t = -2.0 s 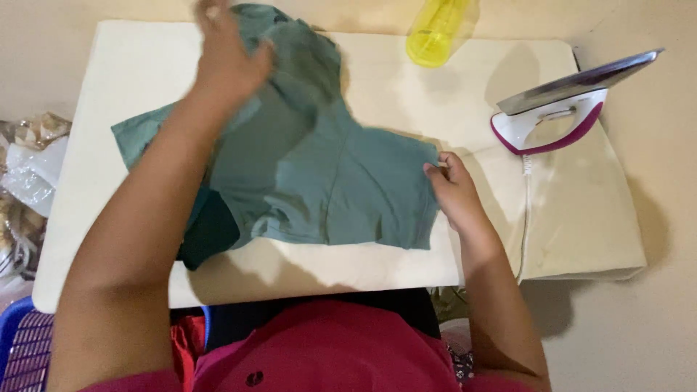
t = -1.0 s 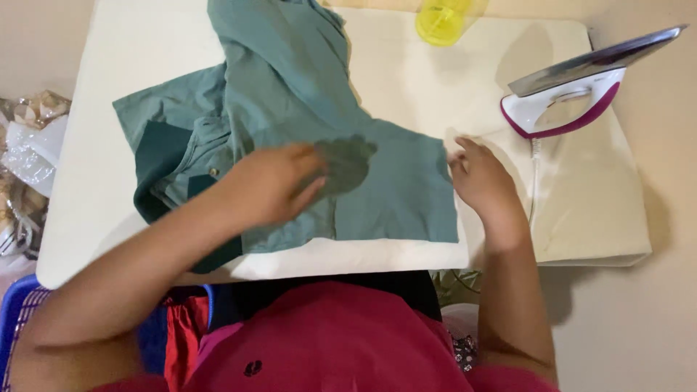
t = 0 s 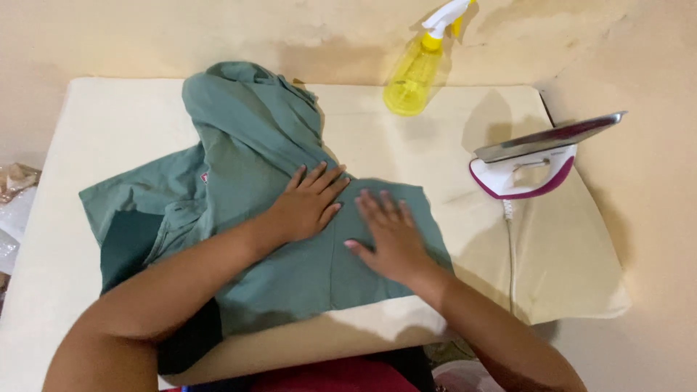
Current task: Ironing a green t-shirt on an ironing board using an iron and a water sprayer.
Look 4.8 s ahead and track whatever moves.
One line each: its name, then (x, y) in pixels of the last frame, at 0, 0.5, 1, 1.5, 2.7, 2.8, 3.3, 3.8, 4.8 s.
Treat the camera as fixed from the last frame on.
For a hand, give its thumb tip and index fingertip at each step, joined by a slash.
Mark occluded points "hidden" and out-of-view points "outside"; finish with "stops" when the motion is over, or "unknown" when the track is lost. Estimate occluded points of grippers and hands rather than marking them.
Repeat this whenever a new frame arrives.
left hand: (337, 206)/(346, 181) (336, 201)/(340, 181) (342, 172)/(341, 170) (341, 175)/(339, 170) (338, 195)/(337, 179) stops
right hand: (349, 244)/(360, 200) (384, 218)/(388, 190) (381, 183)/(380, 181) (395, 184)/(396, 183) (415, 198)/(413, 193) (415, 198)/(414, 195) (415, 197)/(414, 193) (412, 194)/(414, 192) (414, 183)/(415, 174)

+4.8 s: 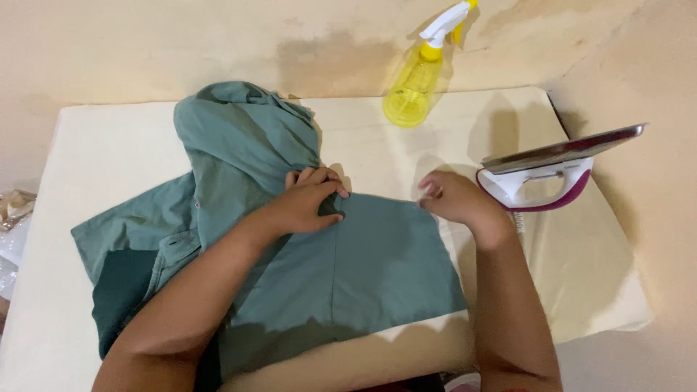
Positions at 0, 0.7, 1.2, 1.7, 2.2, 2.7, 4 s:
yellow spray bottle: (417, 84) (419, 82) (508, 261) (505, 384) (497, 323) (426, 114) (411, 94)
left hand: (342, 219)/(341, 197) (345, 221)/(352, 198) (335, 214)/(346, 190) (257, 218)/(270, 187) (279, 233)/(288, 204) (339, 212)/(354, 193) (336, 209)/(354, 192)
right hand: (424, 201)/(424, 189) (429, 45)/(455, 33) (565, 192)/(524, 161) (461, 291)/(456, 328) (492, 250)/(475, 247) (445, 67)/(487, 63) (583, 168)/(654, 148)

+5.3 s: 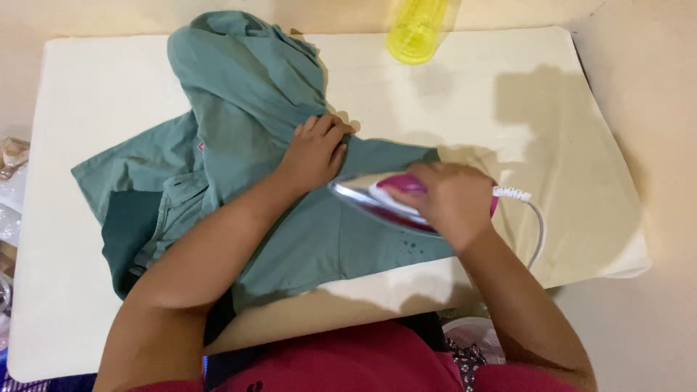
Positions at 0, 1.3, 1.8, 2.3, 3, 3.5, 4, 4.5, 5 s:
white and magenta iron: (414, 199) (433, 181) (432, 183) (418, 173) (416, 197) (427, 251) (447, 211) (403, 195) (464, 194)
left hand: (343, 145)/(349, 134) (344, 137)/(341, 133) (344, 134)/(341, 130) (342, 134)/(343, 126) (341, 134)/(341, 130) (341, 133)/(341, 130) (334, 132)/(339, 130) stops
right hand: (384, 199)/(408, 177) (408, 154)/(445, 161) (407, 152)/(447, 159) (391, 150)/(426, 150) (391, 184)/(426, 175) (413, 271)/(436, 255) (450, 197)/(480, 177) (398, 175)/(408, 159) (471, 165)/(485, 161)

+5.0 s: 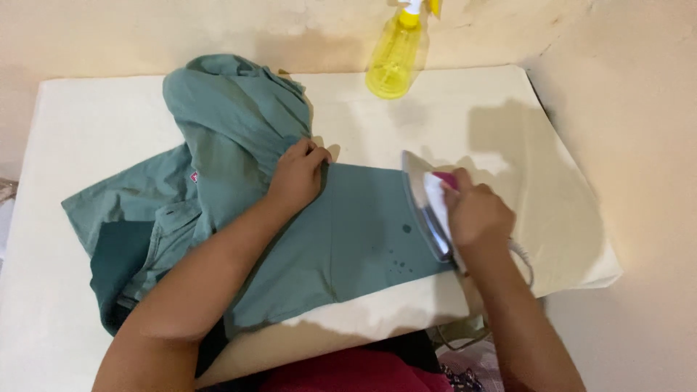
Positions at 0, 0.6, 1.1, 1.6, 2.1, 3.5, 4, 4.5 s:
white and magenta iron: (441, 212) (430, 219) (436, 219) (476, 216) (434, 221) (429, 224) (362, 254) (399, 245)
left hand: (320, 161)/(327, 162) (323, 169)/(328, 164) (325, 163)/(327, 160) (320, 158)/(325, 155) (305, 184)/(314, 162) (304, 179)/(317, 159) stops
right hand: (445, 186)/(457, 182) (441, 202)/(450, 188) (440, 204)/(451, 191) (491, 193)/(502, 186) (450, 195)/(443, 167) (434, 196)/(434, 179) (366, 234)/(358, 203) (398, 224)/(399, 204)

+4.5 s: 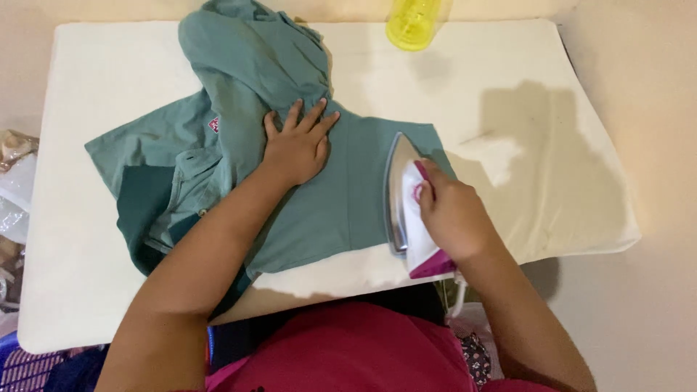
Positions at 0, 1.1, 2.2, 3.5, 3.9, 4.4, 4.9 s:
white and magenta iron: (419, 209) (388, 176) (434, 194) (442, 200) (373, 163) (374, 230) (422, 210)
right hand: (420, 187)/(421, 167) (388, 146)/(389, 131) (436, 172)/(431, 149) (448, 182)/(441, 158) (371, 131)/(371, 118) (368, 221)/(367, 196) (422, 206)/(416, 170)

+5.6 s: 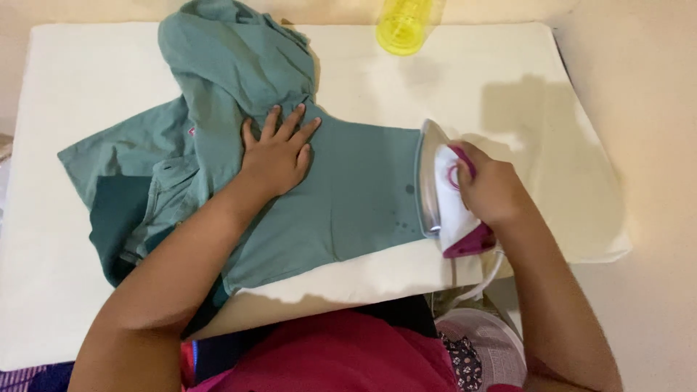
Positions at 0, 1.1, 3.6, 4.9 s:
green polo t-shirt: (249, 147) (249, 147) (197, 181) (247, 203)
white and magenta iron: (452, 191) (468, 196) (538, 108) (538, 108)
left hand: (305, 146)/(316, 122) (305, 145)/(316, 122) (74, 4)/outside (307, 103)/(302, 93)
right hand: (456, 163)/(456, 146) (469, 179)/(465, 154) (449, 174)/(456, 162) (414, 164)/(438, 135)

